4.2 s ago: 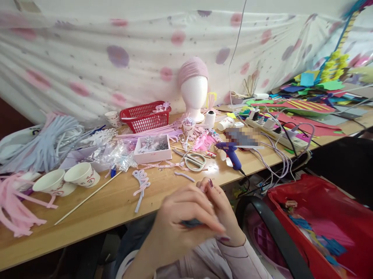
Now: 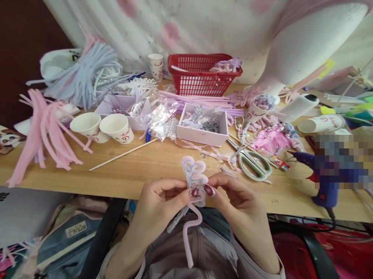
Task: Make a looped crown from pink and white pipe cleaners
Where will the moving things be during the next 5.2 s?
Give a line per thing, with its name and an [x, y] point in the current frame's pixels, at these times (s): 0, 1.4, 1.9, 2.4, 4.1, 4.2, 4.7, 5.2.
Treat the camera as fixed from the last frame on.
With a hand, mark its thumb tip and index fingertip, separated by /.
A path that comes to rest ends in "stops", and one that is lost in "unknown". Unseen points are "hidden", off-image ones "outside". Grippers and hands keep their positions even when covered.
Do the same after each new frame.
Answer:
looped pink and white pipe cleaner crown piece: [195, 179] [199, 183] [201, 185] [199, 182] [188, 171] [189, 172] stops
left hand: [198, 190]/[201, 189] [203, 201]/[202, 200] [206, 202]/[205, 206] [203, 199]/[200, 203] [194, 180]/[190, 175] [193, 181]/[189, 175] [192, 181]/[190, 177] [192, 184]/[194, 176]
right hand: [205, 187]/[205, 187] [206, 186]/[207, 193] [206, 188]/[207, 195] [207, 185]/[209, 196] [228, 205]/[226, 194] [207, 187]/[206, 185] [203, 184]/[198, 179] [208, 181]/[203, 175]

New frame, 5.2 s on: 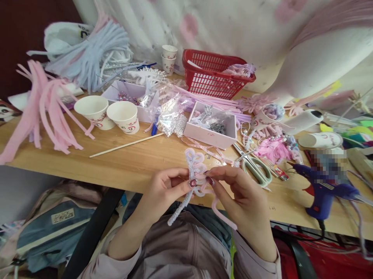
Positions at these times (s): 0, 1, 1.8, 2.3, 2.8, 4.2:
blue hot glue gun: [322, 186] [322, 186] [322, 186] [336, 186] hidden [264, 216]
left hand: [202, 183]/[202, 176] [202, 183]/[197, 176] [202, 183]/[203, 171] [202, 187]/[202, 169] [206, 189]/[207, 172] [210, 198]/[211, 178]
right hand: [213, 182]/[211, 175] [210, 181]/[209, 183] unknown

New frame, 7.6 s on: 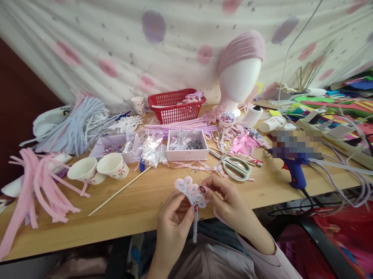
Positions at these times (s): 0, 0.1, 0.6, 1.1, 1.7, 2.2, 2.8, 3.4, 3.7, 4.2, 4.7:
left hand: [195, 204]/[196, 197] [194, 204]/[195, 197] [196, 204]/[196, 199] [194, 203]/[195, 197] [192, 200]/[183, 186] [192, 201]/[182, 184] [191, 201]/[181, 184] [193, 200]/[182, 185] [192, 199]/[180, 184] stops
right hand: [202, 187]/[201, 194] [202, 188]/[200, 194] [199, 185]/[198, 193] [200, 188]/[198, 194] [201, 186]/[196, 191] [201, 191]/[200, 192] [201, 193]/[198, 194] [198, 192]/[197, 194] [197, 193]/[200, 195] [195, 193]/[196, 194] [203, 186]/[197, 189]

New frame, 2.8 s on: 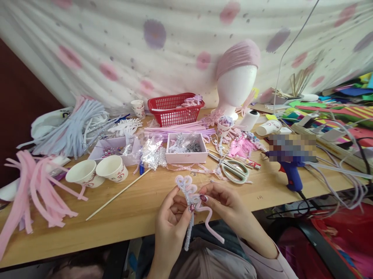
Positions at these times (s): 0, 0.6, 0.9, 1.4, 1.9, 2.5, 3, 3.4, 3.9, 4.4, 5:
right hand: [201, 195]/[197, 196] [197, 194]/[196, 196] [197, 195]/[199, 197] [195, 195]/[196, 196] [203, 188]/[196, 191] [196, 194]/[196, 197] [196, 196]/[196, 197] [195, 197]/[195, 197] [194, 198]/[195, 200] [197, 199]/[193, 194] [197, 199]/[195, 195]

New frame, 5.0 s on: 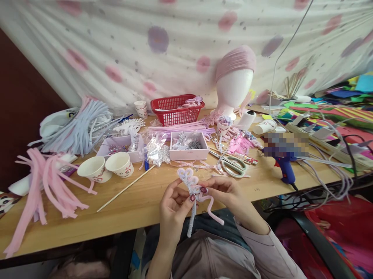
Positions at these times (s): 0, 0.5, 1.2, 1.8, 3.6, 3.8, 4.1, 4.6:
looped pink and white pipe cleaner crown piece: [193, 187] [194, 187] [194, 186] [178, 184] hidden [135, 189] [176, 179] [188, 177]
wooden skewer: [125, 188] [125, 188] [125, 188] [125, 188] [155, 178] [186, 172] [215, 161] [224, 157]
left hand: [195, 194]/[183, 179] [194, 194]/[184, 180] [196, 193]/[185, 179] [178, 189]/[169, 178] unknown
right hand: [202, 189]/[199, 187] [203, 190]/[201, 187] [205, 190]/[201, 188] [243, 161]/[247, 173] [167, 180]/[167, 181] [188, 173]/[188, 180] [224, 167]/[214, 177] [231, 166]/[221, 176]

